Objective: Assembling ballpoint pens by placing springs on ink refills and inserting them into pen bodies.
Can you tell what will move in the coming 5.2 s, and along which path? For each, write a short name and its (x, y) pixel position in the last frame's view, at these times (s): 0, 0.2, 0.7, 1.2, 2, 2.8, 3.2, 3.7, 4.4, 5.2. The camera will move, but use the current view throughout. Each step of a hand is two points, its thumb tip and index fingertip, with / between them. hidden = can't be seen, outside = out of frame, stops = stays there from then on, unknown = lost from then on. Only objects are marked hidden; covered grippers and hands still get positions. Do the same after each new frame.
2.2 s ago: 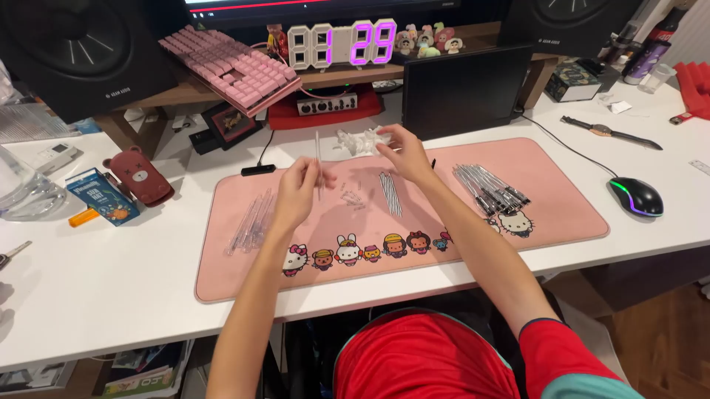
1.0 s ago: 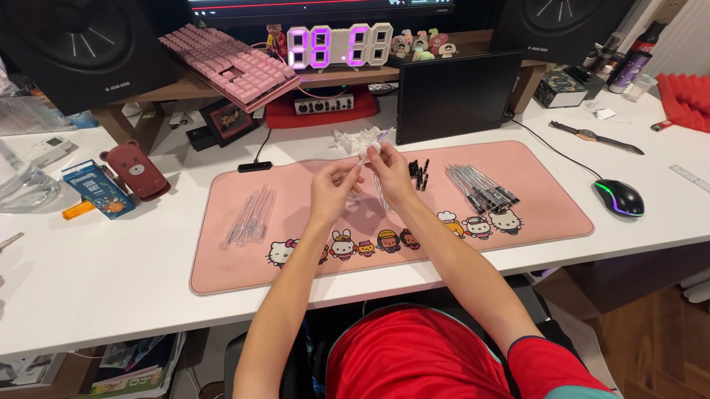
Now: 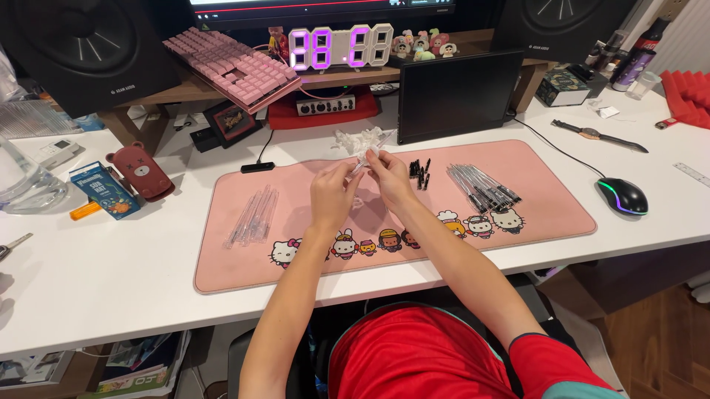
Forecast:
thin white ink refill: (372, 151) (374, 147) (375, 153) (368, 160) (374, 161) (371, 159) (378, 158) (380, 156) (340, 153) (371, 165)
small crumpled white tissue: (365, 158) (366, 158) (372, 153) (376, 150) (391, 139) (399, 136) (403, 134) (407, 133) (362, 156) (387, 141)
left hand: (362, 173)/(355, 169) (364, 169)/(363, 175) (366, 172)/(365, 185) (366, 174)/(357, 175) (369, 175)/(364, 183) (363, 174)/(357, 171) (364, 170)/(364, 181) (362, 170)/(363, 178) (352, 158)/(351, 149) (367, 175)/(369, 171)
right hand: (366, 151)/(366, 153) (366, 151)/(365, 152) (375, 144)/(374, 148) (377, 144)/(374, 147) (392, 137)/(388, 140) (401, 132)/(400, 137) (400, 132)/(399, 138) (405, 131)/(403, 134) (366, 150)/(364, 157) (389, 138)/(386, 139)

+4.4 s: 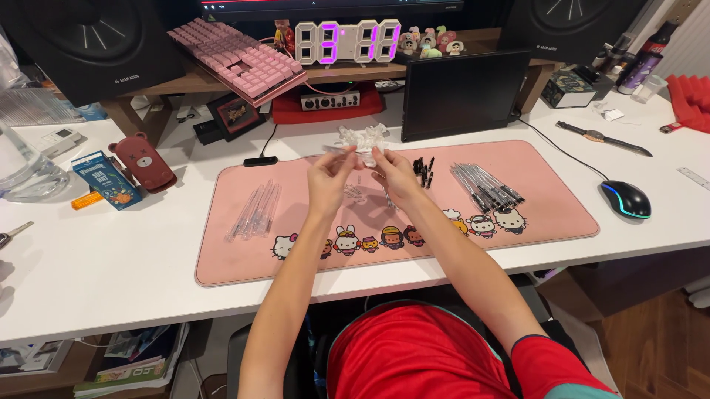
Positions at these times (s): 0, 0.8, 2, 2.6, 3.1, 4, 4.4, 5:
thin white ink refill: (346, 149) (376, 161) (371, 159) (373, 160) (376, 161) (358, 159) (342, 147) (341, 152)
small crumpled white tissue: (367, 153) (393, 138) (387, 145) (389, 143) (390, 141) (383, 142) (377, 135) (380, 142)
clear plastic pen barrel: hidden (357, 195) hidden hidden (359, 192) (349, 182) (337, 178) (341, 179)
left hand: (357, 155)/(356, 145) (373, 172)/(374, 168) (364, 171)/(363, 167) (368, 171)/(370, 166) (371, 171)/(376, 170) (357, 161)/(359, 158) (339, 154)/(341, 152) (342, 158)/(342, 155)
right hand: (372, 146)/(369, 154) (395, 136)/(391, 136) (383, 142)/(380, 144) (386, 140)/(380, 142) (388, 139)/(383, 142) (385, 145)/(391, 140) (375, 137)/(380, 125) (380, 153)/(381, 145)

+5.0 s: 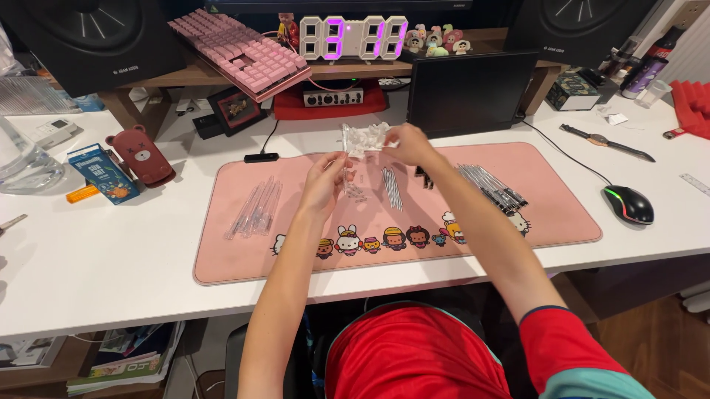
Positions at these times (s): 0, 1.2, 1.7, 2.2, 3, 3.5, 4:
thin white ink refill: (344, 150) (346, 154) (371, 152) (379, 159) (375, 156) (370, 160) (372, 150)
clear plastic pen barrel: (343, 177) (345, 180) (359, 183) (362, 186) (361, 183) (360, 181) (339, 176)
left hand: (344, 156)/(345, 153) (345, 158)/(343, 151) (364, 169)/(368, 160) (372, 177)/(376, 169) (369, 174)/(372, 165) (371, 177)/(371, 165) (346, 165)/(342, 161)
right hand: (382, 152)/(383, 143) (363, 176)/(363, 173) (392, 138)/(392, 133) (392, 141)/(391, 136) (382, 147)/(380, 138) (373, 157)/(372, 142) (393, 152)/(393, 148)

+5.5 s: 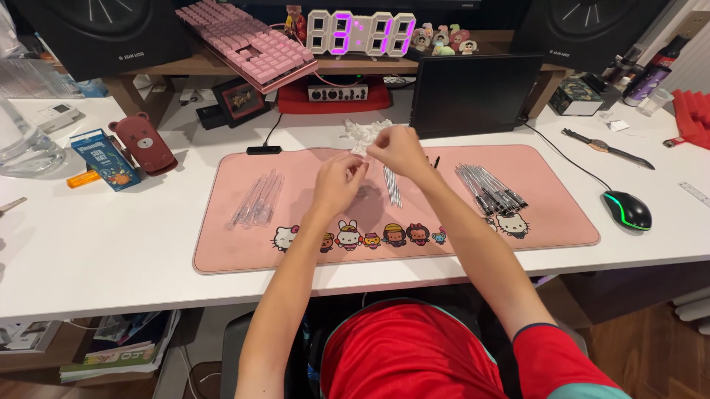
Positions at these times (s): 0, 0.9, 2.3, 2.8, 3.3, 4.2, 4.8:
thin white ink refill: (364, 158) (335, 139) (371, 160) (367, 153) (371, 159) (351, 151) (342, 141)
small crumpled white tissue: hidden (371, 140) (374, 147) (367, 149) (373, 150) (359, 172) (364, 172)
left hand: (367, 166)/(366, 168) (344, 151)/(344, 155) (373, 165)/(368, 172) (366, 165)/(365, 166) (372, 165)/(369, 172) (353, 148)/(357, 146) (346, 141)/(351, 142)
right hand: (369, 149)/(375, 150) (373, 145)/(369, 141) (375, 146)/(371, 147) (370, 151)/(366, 154) (376, 146)/(371, 150) (362, 167)/(359, 175) (363, 167)/(359, 175)

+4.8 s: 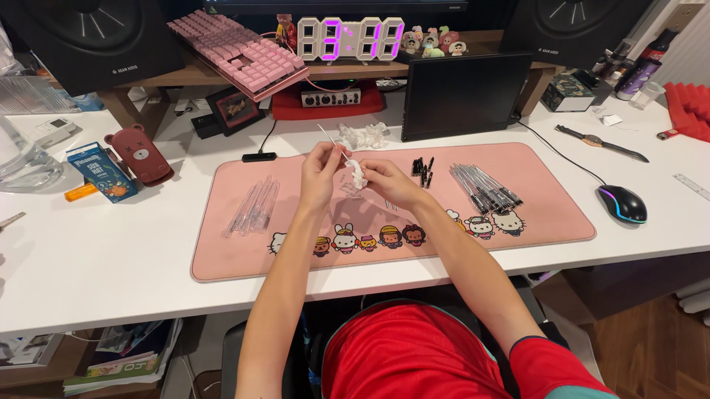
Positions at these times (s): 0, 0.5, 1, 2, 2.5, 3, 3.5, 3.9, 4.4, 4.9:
thin white ink refill: (335, 145) (366, 158) (365, 164) (366, 162) (370, 157) (364, 160) (366, 163) (370, 160) (334, 153) (349, 153)
small crumpled white tissue: (358, 175) (369, 152) (367, 157) (369, 157) (390, 142) (365, 157) (369, 156) (385, 142) (373, 141) (370, 146)
left hand: (339, 145)/(345, 146) (365, 166)/(365, 162) (366, 173)/(367, 173) (365, 171)/(365, 172) (364, 170)/(365, 171) (369, 172)/(369, 173) (367, 172)/(367, 173) (363, 175)/(364, 175) (334, 154)/(336, 155) (341, 153)/(336, 152)
right hand: (358, 170)/(353, 178) (374, 151)/(366, 145) (368, 153)/(362, 148) (369, 152)/(364, 149) (396, 139)/(390, 136) (364, 155)/(360, 153) (371, 149)/(366, 148) (388, 140)/(383, 139) (368, 143)/(374, 135) (356, 158)/(351, 145)

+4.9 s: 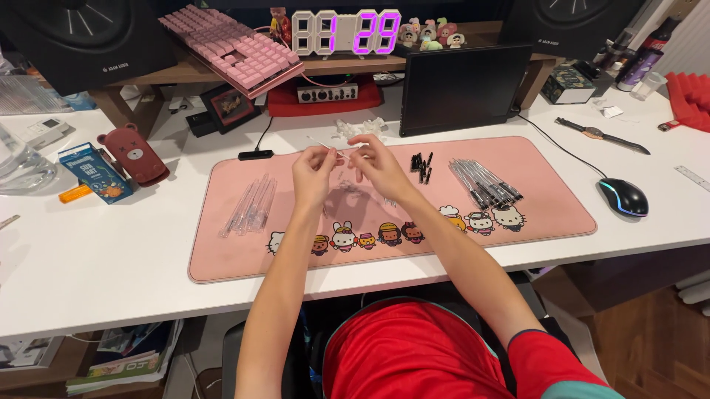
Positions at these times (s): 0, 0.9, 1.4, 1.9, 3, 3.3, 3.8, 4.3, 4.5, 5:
thin white ink refill: (346, 150) (368, 138) (392, 134) (396, 135) (374, 153) (370, 157) (361, 161) hidden hidden hidden
small crumpled white tissue: (367, 142) (360, 155) stops
clear plastic pen barrel: (325, 194) (340, 175) (348, 165) (362, 174) (362, 176) (360, 177) (354, 180) (327, 173) hidden hidden
left hand: (338, 149)/(334, 148) (323, 189)/(316, 176) (353, 173)/(349, 155) (363, 180)/(365, 165) (363, 178)/(371, 164) (364, 174)/(369, 160) (360, 172)/(362, 158) (326, 177)/(322, 162) (321, 183)/(319, 173) (324, 188)/(320, 179)
right hand: (353, 155)/(349, 141) (397, 127)/(391, 121) (411, 124)/(416, 117) (419, 119)/(424, 113) (384, 135)/(383, 130) (380, 139)/(377, 136) (374, 144)/(367, 137) (414, 149)/(417, 144) (428, 149)/(434, 144) (430, 152)/(439, 144)

